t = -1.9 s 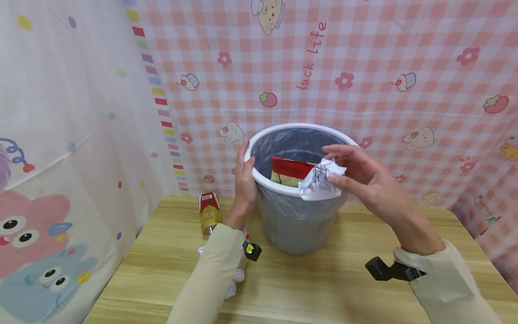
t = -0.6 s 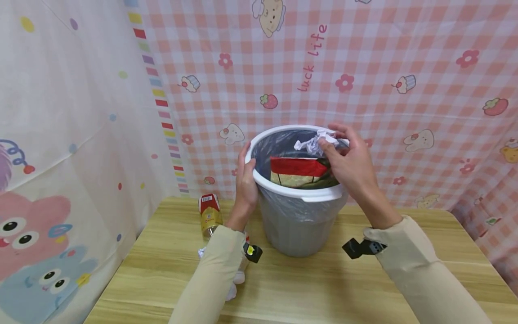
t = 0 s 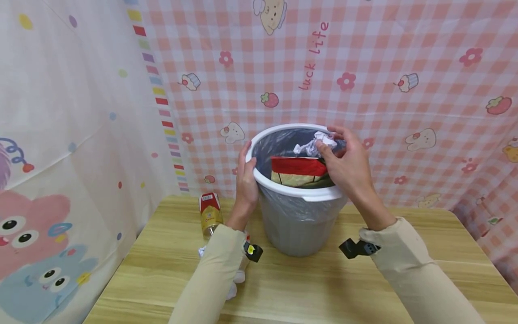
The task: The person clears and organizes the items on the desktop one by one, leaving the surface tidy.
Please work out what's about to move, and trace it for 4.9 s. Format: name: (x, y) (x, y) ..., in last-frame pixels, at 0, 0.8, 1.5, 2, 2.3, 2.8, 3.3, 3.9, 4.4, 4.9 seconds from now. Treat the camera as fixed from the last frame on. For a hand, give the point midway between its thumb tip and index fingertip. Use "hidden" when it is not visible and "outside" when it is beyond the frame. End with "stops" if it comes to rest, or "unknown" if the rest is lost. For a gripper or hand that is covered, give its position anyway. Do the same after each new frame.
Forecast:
left hand: (251, 150) (251, 150) (251, 150) (251, 150) (251, 150) (251, 150) (251, 149) (244, 150) (233, 169) (231, 197)
right hand: (318, 136) (321, 136) (339, 129) (339, 135) (335, 137) stops

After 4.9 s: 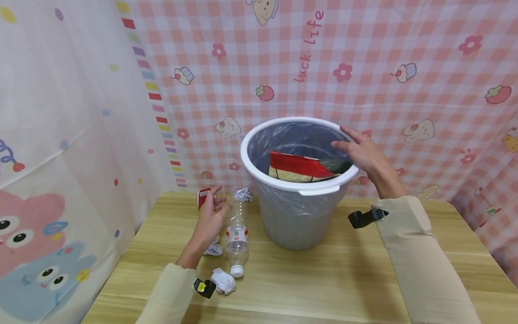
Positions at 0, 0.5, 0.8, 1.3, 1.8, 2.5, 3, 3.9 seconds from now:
clear plastic water bottle with red and white label: (237, 235) (237, 235) (237, 235) (242, 234) (242, 231) (238, 221) (229, 207) (217, 168)
left hand: (228, 193) (232, 211) (235, 216) (235, 220) (235, 217) (229, 207) (221, 195) (207, 157)

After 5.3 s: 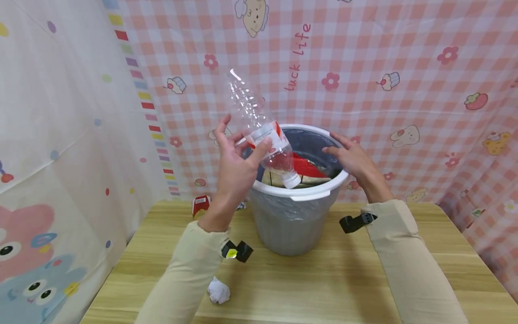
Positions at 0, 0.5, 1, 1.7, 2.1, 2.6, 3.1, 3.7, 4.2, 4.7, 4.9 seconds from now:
clear plastic water bottle with red and white label: (265, 134) (278, 145) (285, 156) (286, 161) (289, 161) (291, 162) (289, 157) stops
left hand: (250, 128) (269, 135) (280, 144) (280, 149) (281, 155) (282, 158) (282, 148) (275, 142) (257, 139) (233, 143) (227, 147)

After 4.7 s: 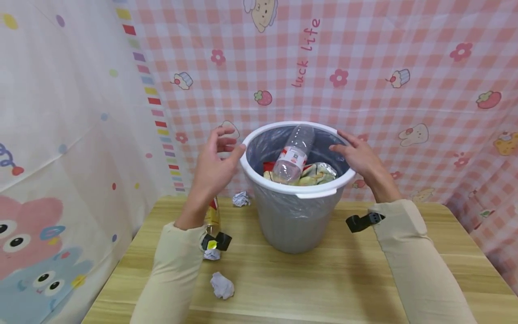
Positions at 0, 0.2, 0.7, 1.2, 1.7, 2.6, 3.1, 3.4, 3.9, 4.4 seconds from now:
iced tea bottle with red and gold label: (211, 217) (211, 217) (211, 217) (211, 217) (211, 217) (211, 217) (211, 217) (215, 211) stops
left hand: (240, 139) (233, 143) (221, 154) (215, 163) (207, 177) (203, 196) (203, 205) (204, 207) stops

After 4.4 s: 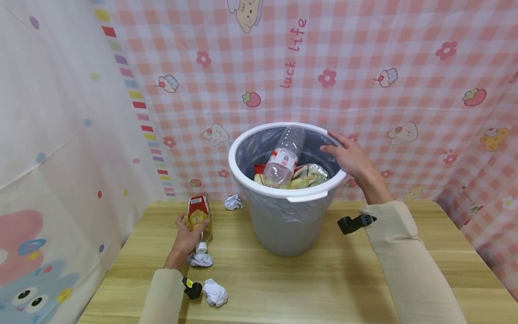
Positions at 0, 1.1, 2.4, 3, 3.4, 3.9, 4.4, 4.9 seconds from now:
iced tea bottle with red and gold label: (200, 220) (194, 213) (187, 163) (187, 130) (203, 112) (241, 120) (268, 133) (275, 141)
left hand: (196, 215) (188, 208) (181, 163) (182, 132) (200, 118) (232, 121) (257, 131) (265, 135)

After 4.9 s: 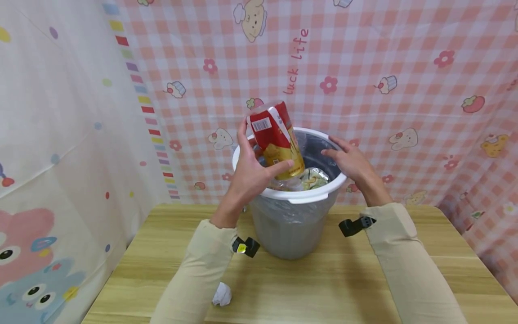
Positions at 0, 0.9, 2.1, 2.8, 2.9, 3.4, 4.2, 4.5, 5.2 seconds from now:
iced tea bottle with red and gold label: (278, 144) (288, 153) (304, 158) (304, 158) (305, 158) (304, 158) (298, 152) (308, 158) (314, 175)
left hand: (268, 138) (283, 142) (289, 152) (288, 145) (289, 144) (287, 144) (289, 143) (302, 150) (310, 158)

